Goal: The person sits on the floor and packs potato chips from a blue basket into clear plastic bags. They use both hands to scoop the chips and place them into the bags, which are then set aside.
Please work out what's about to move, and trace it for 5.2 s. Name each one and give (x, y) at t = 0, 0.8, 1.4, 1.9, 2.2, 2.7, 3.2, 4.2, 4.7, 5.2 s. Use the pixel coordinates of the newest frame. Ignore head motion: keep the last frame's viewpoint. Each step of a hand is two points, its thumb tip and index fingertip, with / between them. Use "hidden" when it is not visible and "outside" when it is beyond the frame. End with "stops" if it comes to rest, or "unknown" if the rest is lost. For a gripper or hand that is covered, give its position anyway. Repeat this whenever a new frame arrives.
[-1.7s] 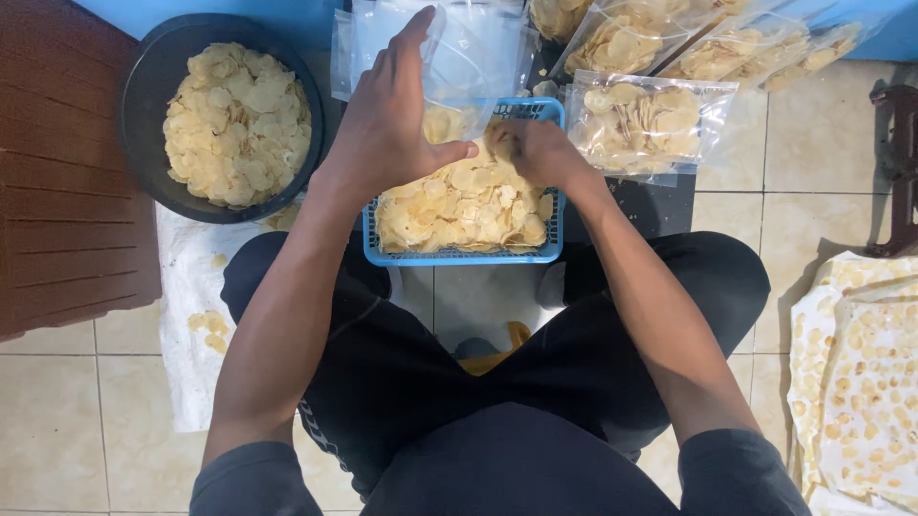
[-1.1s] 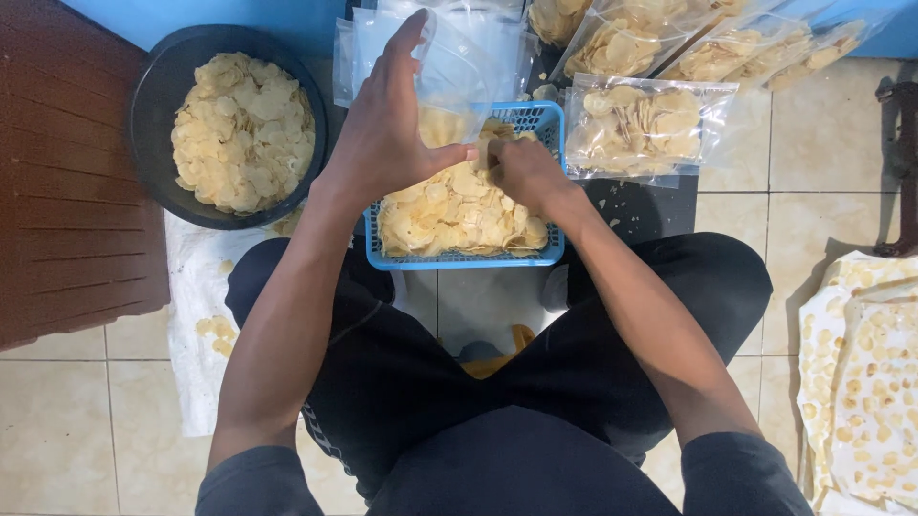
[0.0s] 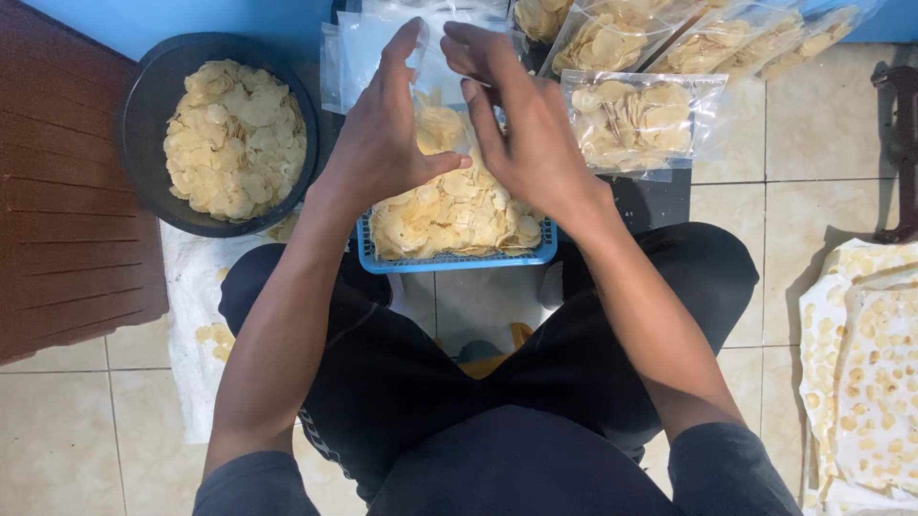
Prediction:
clear plastic bag: (442, 95) (411, 67) (398, 80) (406, 78) (410, 77) (410, 79) (413, 82) (450, 91) (449, 94) (440, 86)
handful of potato chips: hidden hidden hidden hidden hidden (499, 133) (497, 153) (483, 56) (449, 105) hidden
left hand: (473, 159)/(419, 30) (433, 82)/(356, 7) (444, 96)/(360, 11) (449, 95)/(371, 15) (452, 97)/(375, 11) (450, 99)/(376, 15) (454, 102)/(377, 16) (476, 152)/(418, 25) (478, 154)/(421, 29) (470, 134)/(406, 25)
right hand: (463, 90)/(451, 34) (561, 136)/(540, 152) (525, 147)/(523, 148) (495, 153)/(491, 149) (487, 151)/(491, 145) (514, 120)/(516, 120) (496, 153)/(491, 147) (486, 58)/(482, 38) (459, 80)/(475, 50) (527, 95)/(515, 97)

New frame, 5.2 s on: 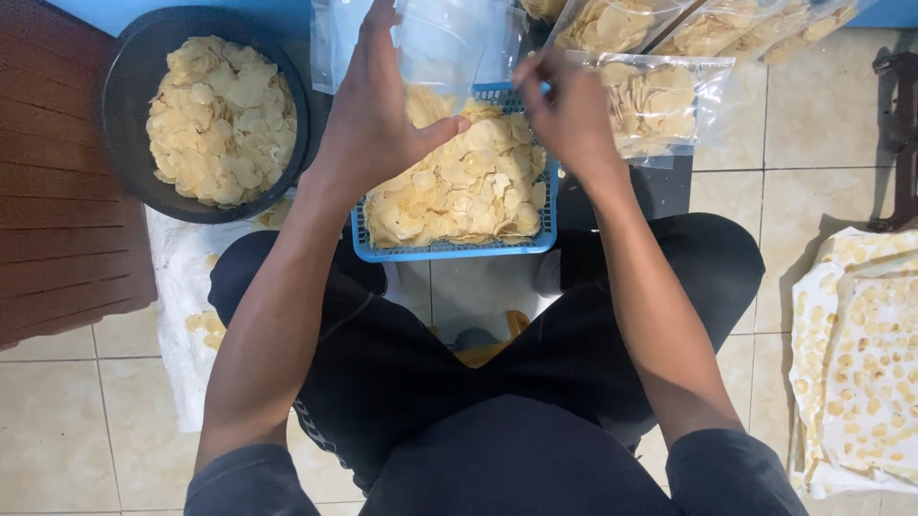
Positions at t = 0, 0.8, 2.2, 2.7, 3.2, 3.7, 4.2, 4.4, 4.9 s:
handful of potato chips: hidden hidden hidden hidden hidden hidden (512, 122) (502, 145) (499, 149)
right hand: (528, 77)/(516, 79) (481, 214)/(468, 152) (530, 104)/(505, 109) (502, 158)/(504, 153) (509, 127)/(519, 128) (532, 109)/(526, 100) (522, 125)/(528, 112) (511, 146)/(509, 143) (502, 174)/(509, 159)

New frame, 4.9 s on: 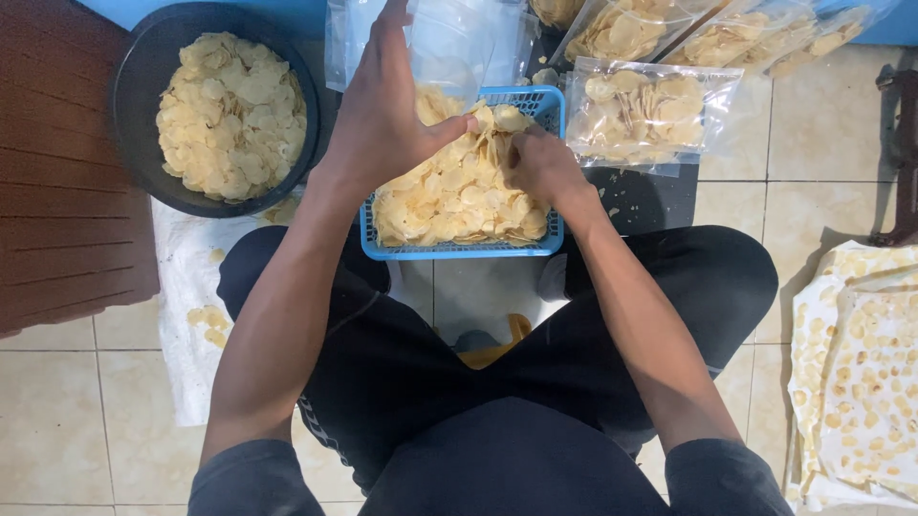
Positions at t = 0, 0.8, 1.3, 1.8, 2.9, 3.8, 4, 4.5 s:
clear plastic bag: (446, 64) (465, 75) (462, 77) (425, 56) stops
handful of potato chips: (508, 152) (538, 32) (456, 114) hidden hidden hidden hidden hidden
left hand: (477, 116)/outside (489, 141)/outside (488, 140)/(436, 3) (463, 66)/outside (460, 77)/outside stops
right hand: (511, 177)/(517, 162) (526, 42)/(543, 16) (497, 63)/(486, 23) (533, 132)/(531, 124) (512, 153)/(503, 148) (474, 174)/(488, 162) (503, 165)/(498, 160) (497, 176)/(495, 167)

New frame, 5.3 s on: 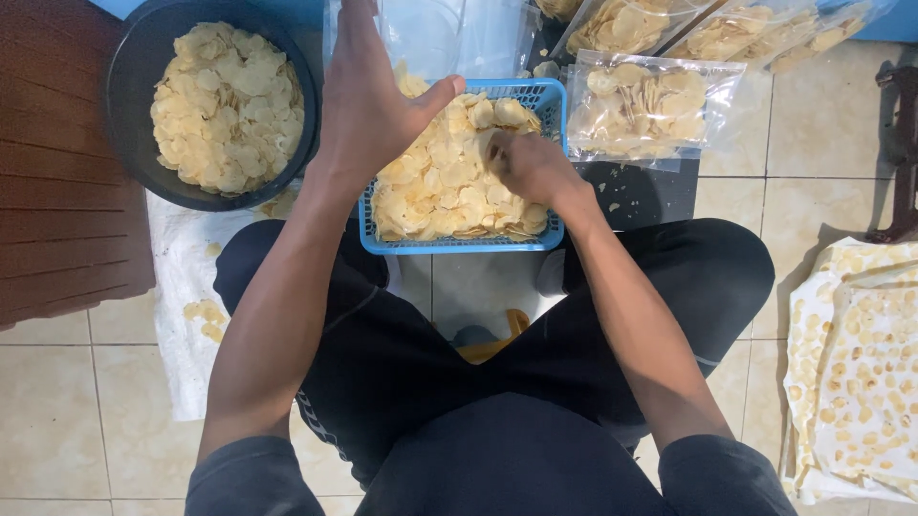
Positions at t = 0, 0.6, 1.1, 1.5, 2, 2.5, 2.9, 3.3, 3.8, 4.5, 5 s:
clear plastic bag: (419, 54) (421, 55) (455, 67) (471, 76) (474, 81) (451, 57) (447, 48) (447, 42) (447, 47) (448, 49) (452, 53)
handful of potato chips: (493, 149) (493, 147) (517, 101) (532, 63) (473, 106) hidden hidden hidden hidden hidden hidden
handful of potato chips: hidden hidden hidden hidden hidden hidden hidden (504, 109) (500, 127) (501, 141) (500, 112)
left hand: (461, 74)/outside (462, 75)/outside (484, 123)/(436, 18) (496, 143)/(458, 2) (501, 141)/(465, 8) (484, 106)/outside (482, 98)/outside (481, 95)/outside (481, 98)/outside (482, 99)/outside (483, 111)/outside
right hand: (505, 163)/(497, 158) (495, 154)/(499, 156) (515, 95)/(520, 100) (524, 56)/(526, 53) (500, 73)/(506, 20) (505, 125)/(520, 101) (516, 125)/(525, 124) (503, 117)/(515, 135) (497, 121)/(511, 135) (506, 154)/(503, 136) (509, 125)/(512, 112)

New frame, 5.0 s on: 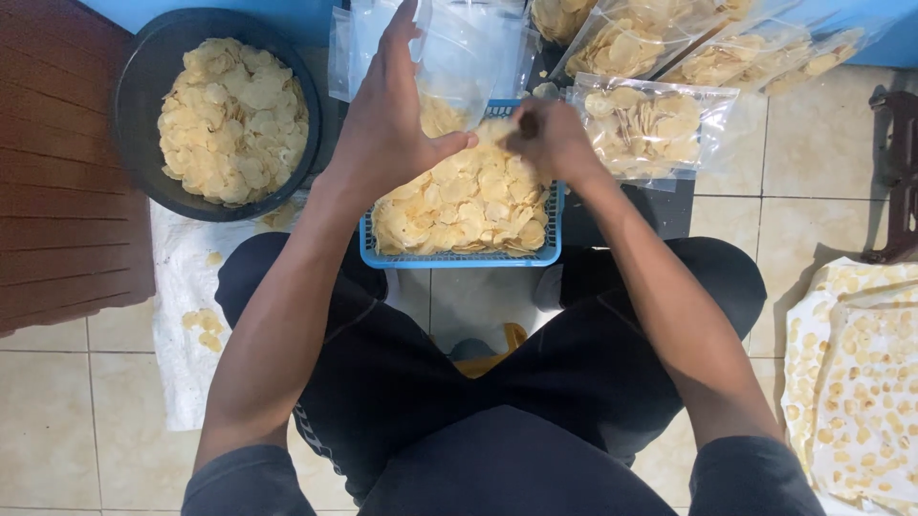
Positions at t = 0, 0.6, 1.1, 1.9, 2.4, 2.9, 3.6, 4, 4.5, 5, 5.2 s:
clear plastic bag: (450, 80) (461, 90) (430, 61) (412, 63) (416, 65) (415, 66) (427, 72) (452, 87) (455, 100) (441, 74) (430, 65)
handful of potato chips: (498, 133) (474, 65) hidden hidden hidden hidden hidden hidden hidden hidden hidden
handful of potato chips: hidden hidden hidden hidden hidden (508, 143) (515, 139) (527, 33) (455, 89) hidden hidden
left hand: (480, 134)/(418, 4) (487, 151)/(433, 11) (459, 79)/outside (451, 75)/outside (455, 76)/outside (453, 78)/outside (468, 106)/(405, 16) (479, 142)/(415, 12) (480, 154)/(434, 24) (478, 116)/outside (456, 74)/(400, 15)
right hand: (506, 146)/(509, 134) (469, 80)/(505, 62) (603, 20)/(598, 24) (501, 152)/(526, 166) (500, 196)/(493, 172) (514, 154)/(520, 148) (515, 144)/(513, 124) (536, 44)/(532, 11) (456, 89)/(479, 84) (514, 54)/(489, 39) (584, 32)/(557, 35)

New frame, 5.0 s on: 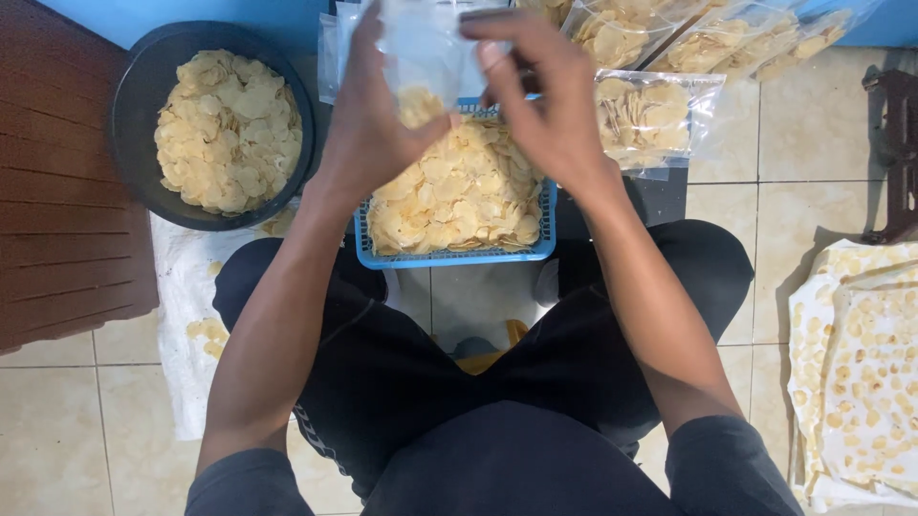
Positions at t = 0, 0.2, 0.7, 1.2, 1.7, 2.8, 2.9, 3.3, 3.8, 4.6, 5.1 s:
clear plastic bag: (422, 72) (410, 63) (394, 69) (405, 77) (413, 75) (444, 95) (447, 97) (443, 102) (450, 116) (437, 89) (445, 82)
handful of potato chips: hidden hidden hidden (487, 130) (479, 141) (465, 79) (463, 83) hidden hidden hidden hidden
left hand: (462, 111)/outside (437, 71)/(378, 15) (438, 81)/outside (438, 116)/(357, 8) (446, 122)/(379, 13) (463, 142)/(413, 0) (468, 150)/(420, 4) (469, 143)/(420, 3) (472, 158)/(423, 7) (452, 124)/(402, 27) (455, 125)/(420, 28)
right hand: (486, 47)/(463, 33) (554, 21)/(531, 26) (480, 140)/(473, 123) (499, 121)/(487, 114) (475, 148)/(470, 122) (464, 78)/(477, 60) (464, 73)/(479, 51) (463, 79)/(458, 87) (462, 99)/(447, 97) (465, 132)/(456, 133) (446, 129)/(433, 114)

